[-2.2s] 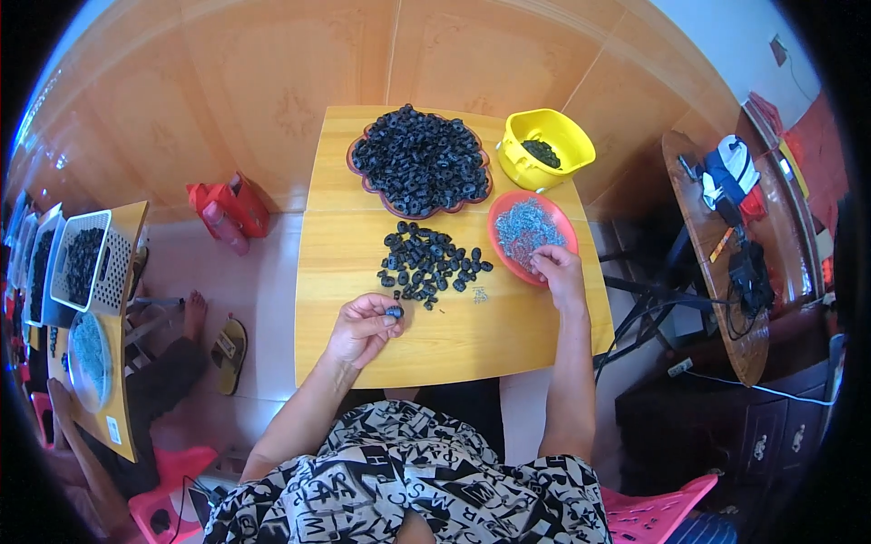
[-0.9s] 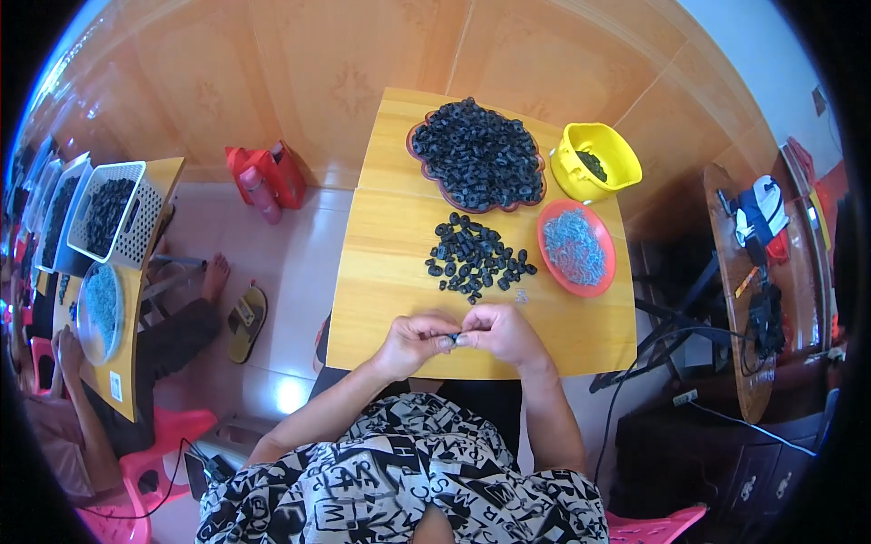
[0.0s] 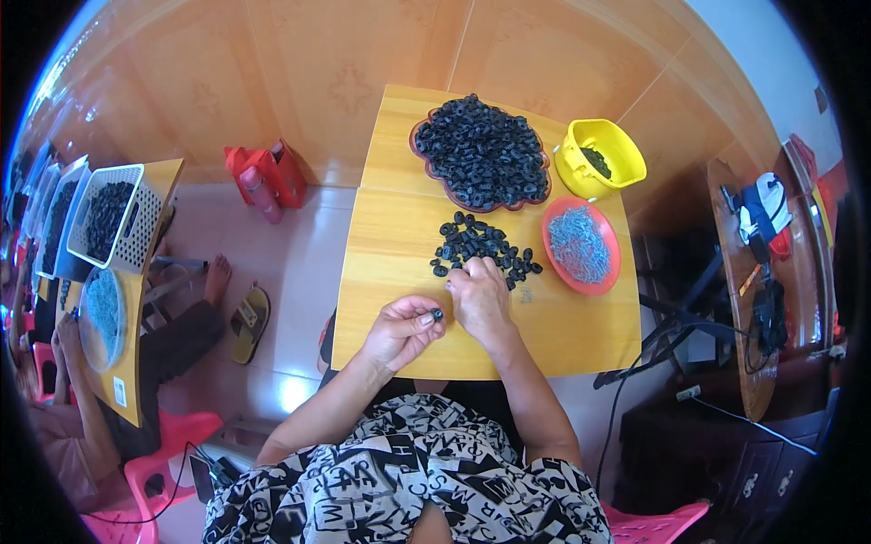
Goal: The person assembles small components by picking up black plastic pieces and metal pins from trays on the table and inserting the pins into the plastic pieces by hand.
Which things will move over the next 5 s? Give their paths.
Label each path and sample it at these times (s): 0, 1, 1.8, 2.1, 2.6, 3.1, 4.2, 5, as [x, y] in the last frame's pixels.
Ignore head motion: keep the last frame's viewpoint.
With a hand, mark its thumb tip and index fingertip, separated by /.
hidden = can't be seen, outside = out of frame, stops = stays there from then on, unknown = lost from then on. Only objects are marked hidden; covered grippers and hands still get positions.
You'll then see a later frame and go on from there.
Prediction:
black plastic shell: [437, 314] [444, 317] [447, 316] [446, 319] [456, 326] [455, 325] hidden hidden
left hand: [427, 319]/[433, 308] [438, 324]/[444, 312] [442, 321]/[448, 310] [448, 322]/[451, 314] [452, 328]/[458, 326] [455, 330]/[459, 328] [451, 322]/[453, 302] [444, 285]/[447, 273]
right hand: [455, 287]/[458, 286] [461, 316]/[457, 318] [461, 317]/[461, 317] [457, 321]/[464, 322] [466, 326]/[466, 329] [463, 324]/[462, 327] [626, 166]/[622, 170] [568, 265]/[564, 259]

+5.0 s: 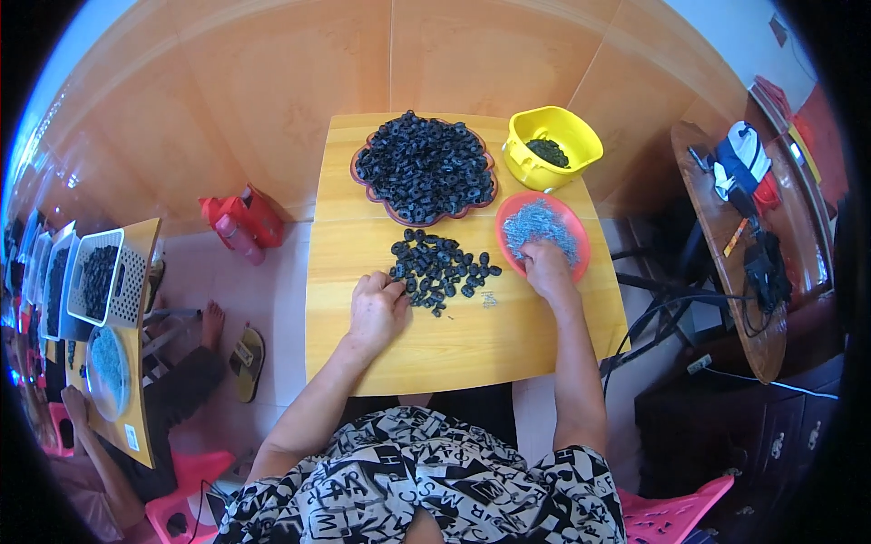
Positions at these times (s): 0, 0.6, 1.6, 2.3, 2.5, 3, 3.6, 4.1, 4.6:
tangled small metal springs: hidden hidden [541, 257] [540, 264] [540, 261] [539, 262] [536, 262] [515, 300] [488, 329]
left hand: [404, 302]/[405, 290] [397, 308]/[399, 300] [399, 323]/[402, 310] [536, 273]/[539, 261] [533, 267]/[537, 260] [531, 270]/[534, 262] [529, 269]/[530, 261] [508, 305]/[510, 300] [483, 336]/[483, 343]
right hand: [531, 261]/[527, 256] [541, 256]/[535, 248] [542, 258]/[543, 252] [543, 266]/[546, 261] [543, 265]/[545, 261] [545, 263]/[542, 263] [545, 265]/[543, 263] [519, 308]/[516, 309] [493, 331]/[487, 327]

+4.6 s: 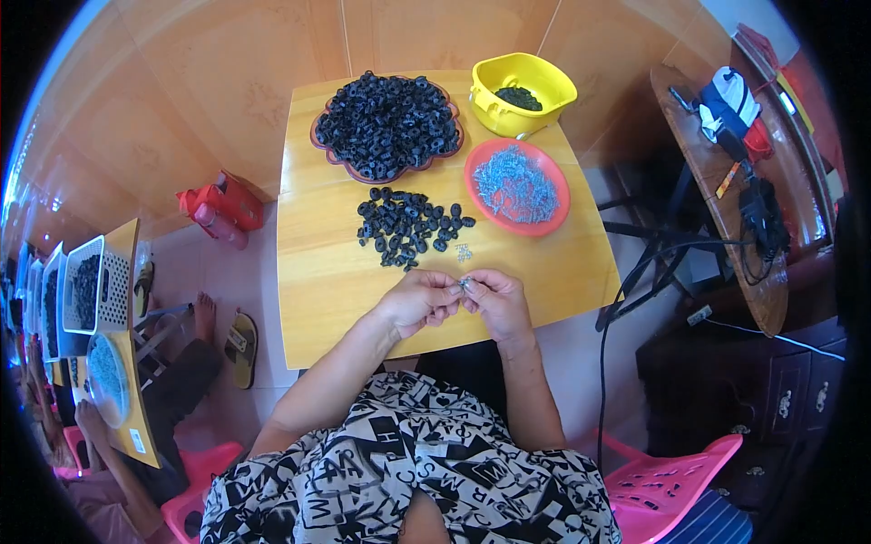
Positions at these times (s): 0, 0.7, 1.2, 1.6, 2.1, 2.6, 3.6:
tangled small metal springs: [464, 283] [494, 257] [486, 241] stops
left hand: [460, 291]/[461, 299] [457, 284]/[461, 294] [446, 273]/[445, 269] [424, 285]/[431, 273] [388, 296]/[387, 281] [368, 291]/[372, 283] [386, 311]/[379, 278]
right hand: [470, 285]/[463, 282] [491, 259]/[490, 256] [490, 251]/[495, 243] [463, 269]/[462, 260] [450, 276]/[447, 271] [406, 298]/[403, 292] [402, 299]/[397, 293]

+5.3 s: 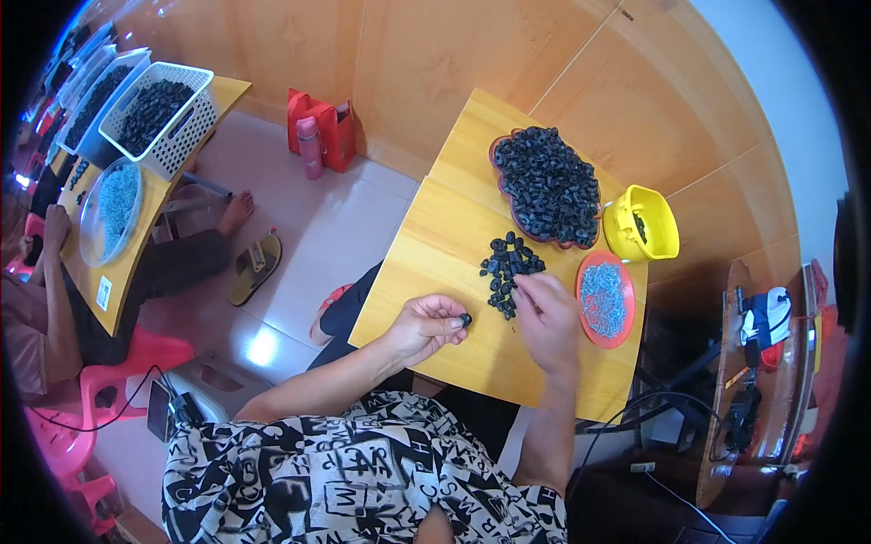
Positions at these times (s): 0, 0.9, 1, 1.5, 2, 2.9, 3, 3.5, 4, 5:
black plastic shell: [465, 320] [479, 324] [487, 335] [489, 333] [489, 338] [491, 348] [490, 350] [493, 339] [490, 335] hidden
left hand: [456, 323]/[462, 312] [479, 326]/[481, 319] [483, 336]/[487, 328] [480, 337]/[489, 327] [484, 341]/[491, 333] [486, 347]/[494, 345] [485, 351]/[492, 349] [486, 344]/[492, 339] [485, 343]/[491, 329] [481, 276]/[497, 259]
right hand: [519, 304]/[518, 299] [514, 340]/[518, 332] [520, 350]/[524, 344] [505, 344]/[509, 336] [500, 346]/[501, 340] [502, 353]/[502, 348] [501, 353]/[501, 349] [507, 344]/[501, 338] [501, 336]/[499, 333] [572, 358]/[573, 353]

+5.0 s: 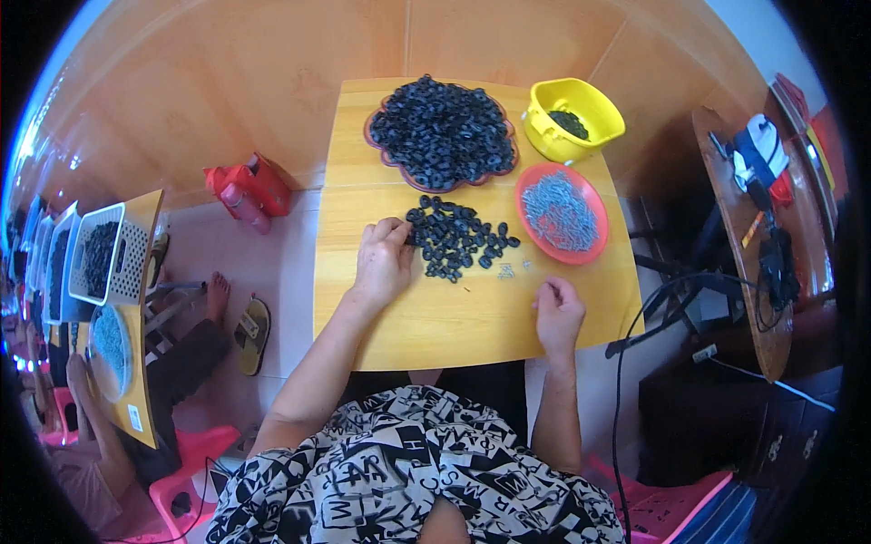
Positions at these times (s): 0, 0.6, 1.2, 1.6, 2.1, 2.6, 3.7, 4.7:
black plastic shell: hidden hidden hidden [396, 278] [394, 289] [393, 297] [395, 298] [425, 313]
small metal spring: hidden hidden hidden hidden hidden hidden [551, 227] [430, 317]
left hand: [405, 254]/[410, 231] [413, 265]/[419, 254] [426, 270]/[431, 264] [398, 282]/[400, 268] [390, 292]/[394, 279] [386, 299]/[390, 291] [389, 301]/[392, 288] [423, 319]/[426, 309]
right hand: [545, 288]/[545, 283] [515, 284]/[516, 275] [498, 297]/[501, 288] [470, 299]/[470, 290] [453, 292]/[455, 288] [506, 256]/[509, 251] [558, 225]/[558, 224] [436, 315]/[436, 309]

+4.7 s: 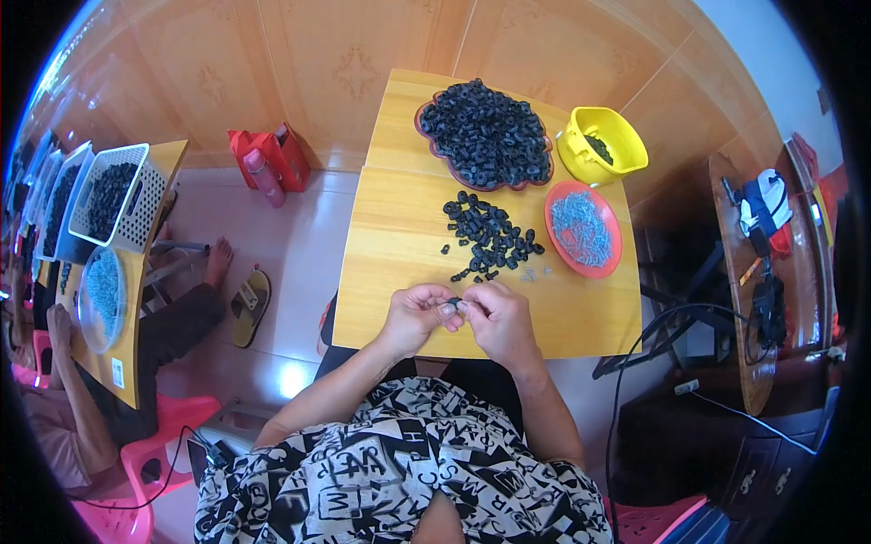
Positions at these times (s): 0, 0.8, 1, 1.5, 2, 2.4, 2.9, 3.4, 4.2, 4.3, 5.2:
black plastic shell: [455, 302] [439, 292] [440, 289] [442, 289] [450, 295] [452, 296] [462, 309] [460, 315] [462, 298] stops
small black plastic insert: hidden hidden hidden [471, 270] [461, 293] [461, 295] hidden hidden hidden hidden hidden
left hand: [452, 307]/[456, 298] [433, 297]/[438, 287] [433, 294]/[439, 285] [435, 294]/[441, 284] [445, 300]/[453, 285] [450, 301]/[457, 291] [459, 311]/[465, 310] unknown
right hand: [469, 304]/[471, 298] [444, 258]/[447, 254] [452, 250]/[452, 241] [479, 274]/[468, 263] [468, 296]/[466, 287] [467, 298]/[466, 294] [473, 313]/[474, 308] [472, 317]/[470, 311] [481, 300]/[473, 292] [476, 301]/[469, 293] [471, 306]/[466, 299]

